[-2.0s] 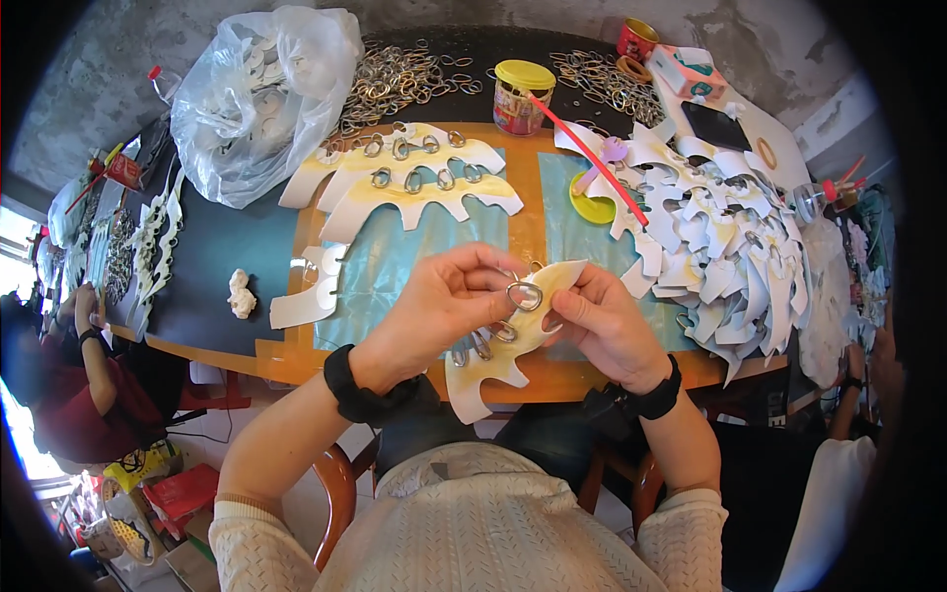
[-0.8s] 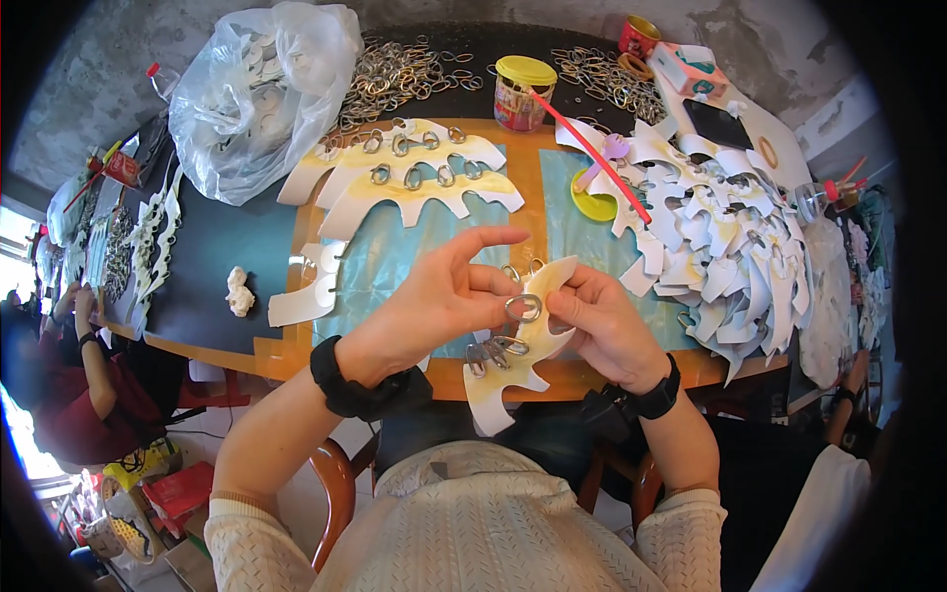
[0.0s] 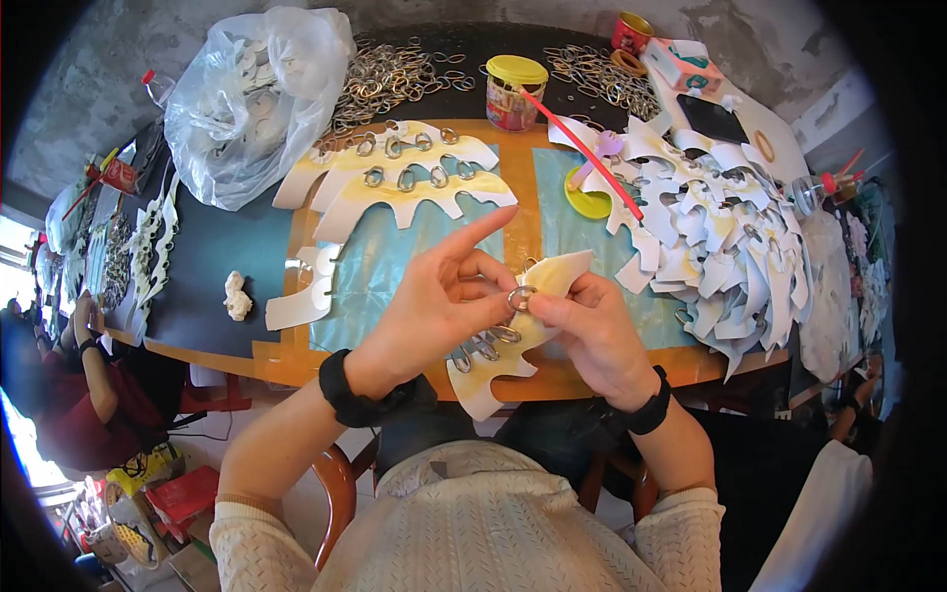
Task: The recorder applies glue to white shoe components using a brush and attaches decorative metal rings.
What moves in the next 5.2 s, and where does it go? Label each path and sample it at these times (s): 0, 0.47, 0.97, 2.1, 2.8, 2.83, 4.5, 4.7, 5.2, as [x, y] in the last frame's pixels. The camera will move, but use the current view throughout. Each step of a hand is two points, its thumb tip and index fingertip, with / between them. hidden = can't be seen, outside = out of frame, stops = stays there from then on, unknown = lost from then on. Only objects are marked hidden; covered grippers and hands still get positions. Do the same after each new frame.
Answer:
white shoe piece with yellow glue and metal rings: [509, 334] [518, 333] [506, 333] [496, 329] [508, 329] [511, 329] [536, 316] stops
oval metal ring: [522, 299] [517, 290] [504, 277] [507, 281] [507, 284] [508, 282] [529, 307] [528, 310] [525, 315]
left hand: [513, 308]/[507, 216] [495, 306]/[500, 201] [495, 290]/[461, 184] [496, 297]/[494, 205] [502, 295]/[489, 225] [503, 294]/[490, 225] [513, 311]/[559, 257] [511, 311]/[570, 259] [505, 327]/[562, 236]
right hand: [539, 300]/[521, 281] [536, 287]/[512, 277] [528, 280]/[497, 277] [515, 290]/[529, 287] [531, 298]/[548, 291] [537, 295]/[552, 285] [554, 320]/[564, 312] [558, 318]/[566, 314] [561, 311]/[574, 281]

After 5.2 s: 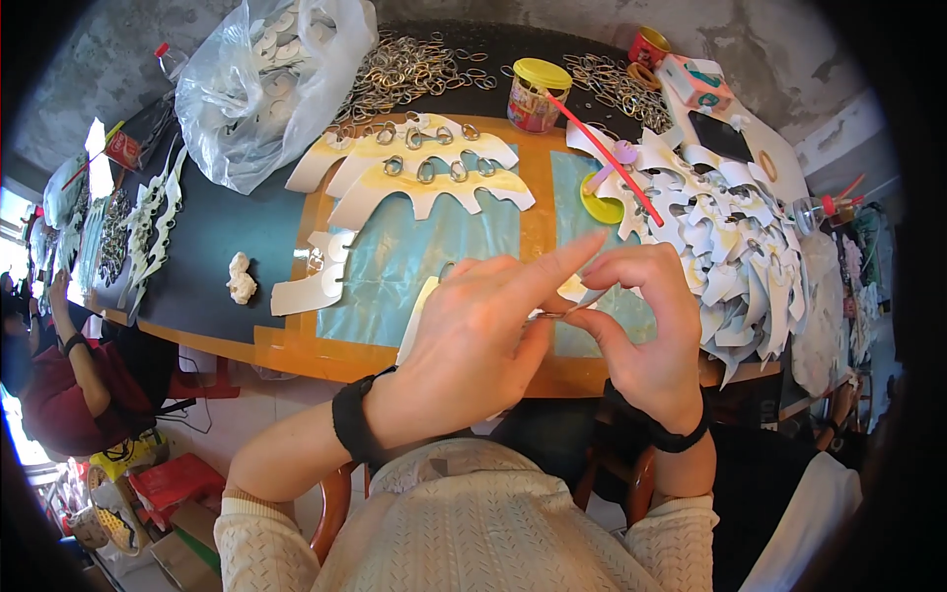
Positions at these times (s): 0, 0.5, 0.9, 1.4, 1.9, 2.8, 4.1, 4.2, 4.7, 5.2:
white shoe piece with yellow glue and metal rings: [556, 317] [540, 324] [541, 323] [532, 327] [531, 341] [535, 350] [541, 348] [541, 348] [539, 345] [541, 364]
oval metal ring: [546, 311] [543, 316] [545, 309] [546, 301] [551, 297] [558, 300] [563, 304] [563, 304] [561, 303] [571, 312]
left hand: [526, 321]/[591, 236] [544, 333]/[576, 223] [540, 325]/[591, 243] [547, 312]/[558, 243] [543, 300]/[539, 305] [553, 308]/[551, 312] [556, 320]/[557, 313] [555, 318]/[556, 312] [554, 317]/[554, 310] [559, 322]/[556, 324]
right hand: [580, 309]/[598, 279] [583, 323]/[586, 273] [572, 316]/[582, 268] [573, 309]/[588, 251] [580, 310]/[588, 273] [572, 319]/[584, 310] [573, 324]/[590, 313] [574, 326]/[591, 317] [575, 330]/[590, 312] [568, 355]/[574, 350]

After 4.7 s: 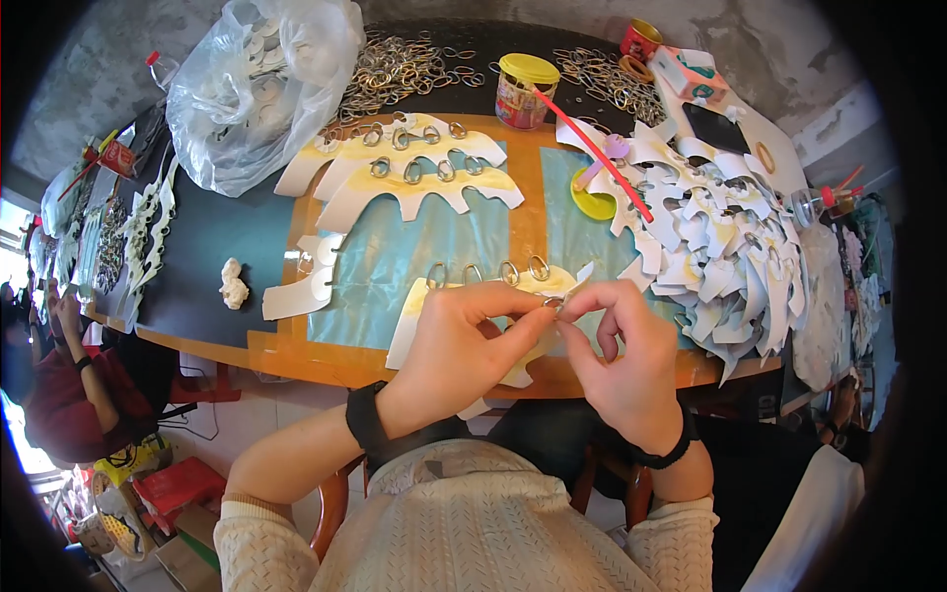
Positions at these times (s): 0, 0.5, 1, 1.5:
white shoe piece with yellow glue and metal rings: [530, 346] [533, 366] stops
oval metal ring: [552, 303] [563, 312] [564, 324] [552, 317]
left hand: [545, 318]/[546, 310] [550, 323]/[548, 324] [555, 330]/[554, 339] [539, 326]/[542, 290]
right hand: [568, 331]/[581, 313] [560, 356]/[565, 352] [561, 363]/[570, 355] [567, 371]/[562, 345]

